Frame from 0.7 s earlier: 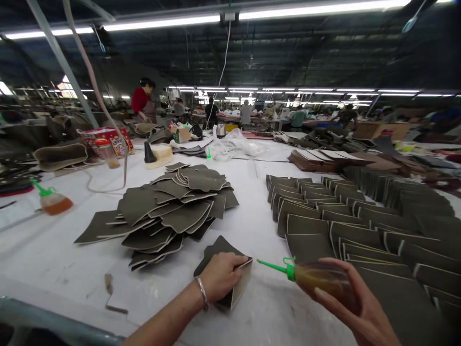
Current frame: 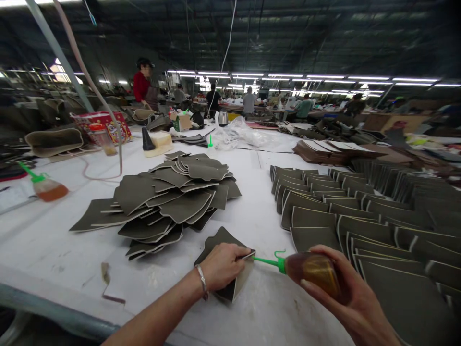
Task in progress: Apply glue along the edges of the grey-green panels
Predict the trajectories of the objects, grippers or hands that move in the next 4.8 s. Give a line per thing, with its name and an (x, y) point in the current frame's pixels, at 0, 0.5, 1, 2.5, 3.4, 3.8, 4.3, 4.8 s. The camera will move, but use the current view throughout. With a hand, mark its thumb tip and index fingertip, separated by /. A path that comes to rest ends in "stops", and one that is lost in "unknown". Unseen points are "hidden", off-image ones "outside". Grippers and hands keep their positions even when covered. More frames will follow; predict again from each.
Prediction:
amber glue bottle with green nozzle: (311, 273) (305, 277) (309, 270) (306, 304) (323, 277) (313, 269) stops
right hand: (306, 276)/(313, 251) (296, 281)/(298, 258) (300, 276)/(304, 255) (303, 317)/(300, 283) (312, 279)/(323, 252) (300, 273)/(308, 249) (302, 273)/(308, 250) (302, 274)/(309, 253)

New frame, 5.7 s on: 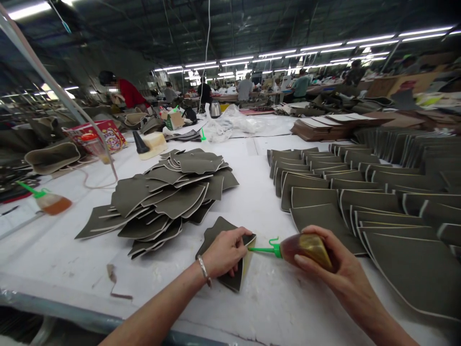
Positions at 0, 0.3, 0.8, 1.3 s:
amber glue bottle with green nozzle: (307, 253) (308, 271) (310, 274) (311, 267)
right hand: (297, 254)/(305, 234) (301, 268)/(303, 245) (301, 276)/(304, 251) (305, 268)/(309, 245)

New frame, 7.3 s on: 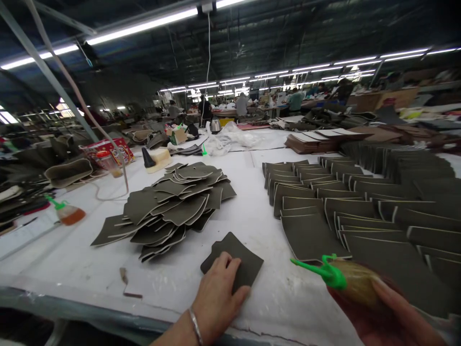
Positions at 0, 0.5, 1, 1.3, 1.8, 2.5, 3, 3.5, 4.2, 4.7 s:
amber glue bottle with green nozzle: (360, 287) (357, 281) (327, 268) (298, 258) (286, 258) (289, 262) (288, 266) (283, 285) (287, 287) (294, 264)
grey-green panel: (233, 263) (229, 258) (223, 250) (224, 249) (224, 251) stops
left hand: (240, 284)/(241, 263) (245, 284)/(245, 268) (234, 258)/(243, 248) (238, 257)/(249, 245) (239, 256)/(250, 247) (240, 259)/(248, 246) stops
right hand: (367, 277)/(354, 266) (365, 277)/(352, 261) (318, 269)/(328, 241) (287, 258)/(298, 237) (276, 261)/(282, 240) (279, 258)/(287, 242) (279, 263)/(288, 247) (277, 276)/(285, 258) (281, 283)/(287, 261) (286, 261)/(294, 247)

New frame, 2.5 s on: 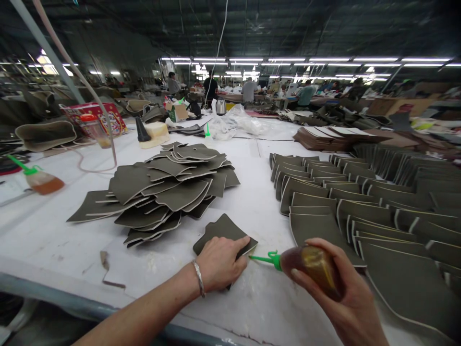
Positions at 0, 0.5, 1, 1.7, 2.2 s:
amber glue bottle with green nozzle: (310, 269) (307, 273) (300, 296) (300, 296) (310, 269)
right hand: (298, 264)/(307, 244) (298, 269)/(305, 250) (295, 285)/(301, 262) (294, 290)/(301, 264) (301, 266)/(310, 249)

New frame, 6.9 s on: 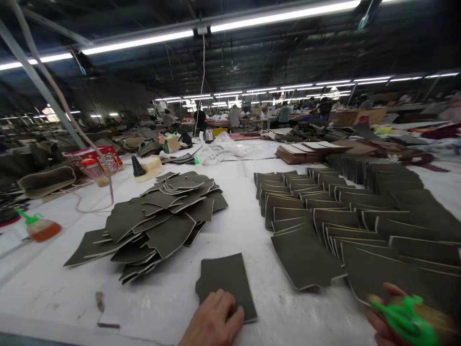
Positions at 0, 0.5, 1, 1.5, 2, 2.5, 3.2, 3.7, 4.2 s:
amber glue bottle with green nozzle: hidden (375, 327) (343, 307) (296, 288) (300, 292) (301, 291) (299, 310) (294, 328) (297, 318)
grey-green panel: (225, 286) (228, 282) (222, 275) stops
left hand: (227, 322)/(241, 326) (242, 319)/(245, 295) (233, 284)/(246, 267) (236, 283)/(248, 267) (239, 286)/(248, 269) stops

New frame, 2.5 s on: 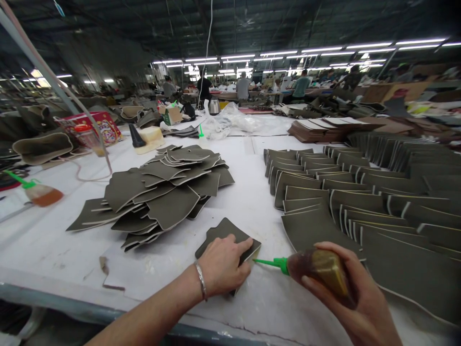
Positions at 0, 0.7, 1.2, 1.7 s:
amber glue bottle with green nozzle: (319, 273) (314, 290) (308, 308) (311, 298)
right hand: (307, 273)/(317, 250) (301, 292)/(310, 265) (304, 302)/(309, 274) (304, 293)/(310, 270)

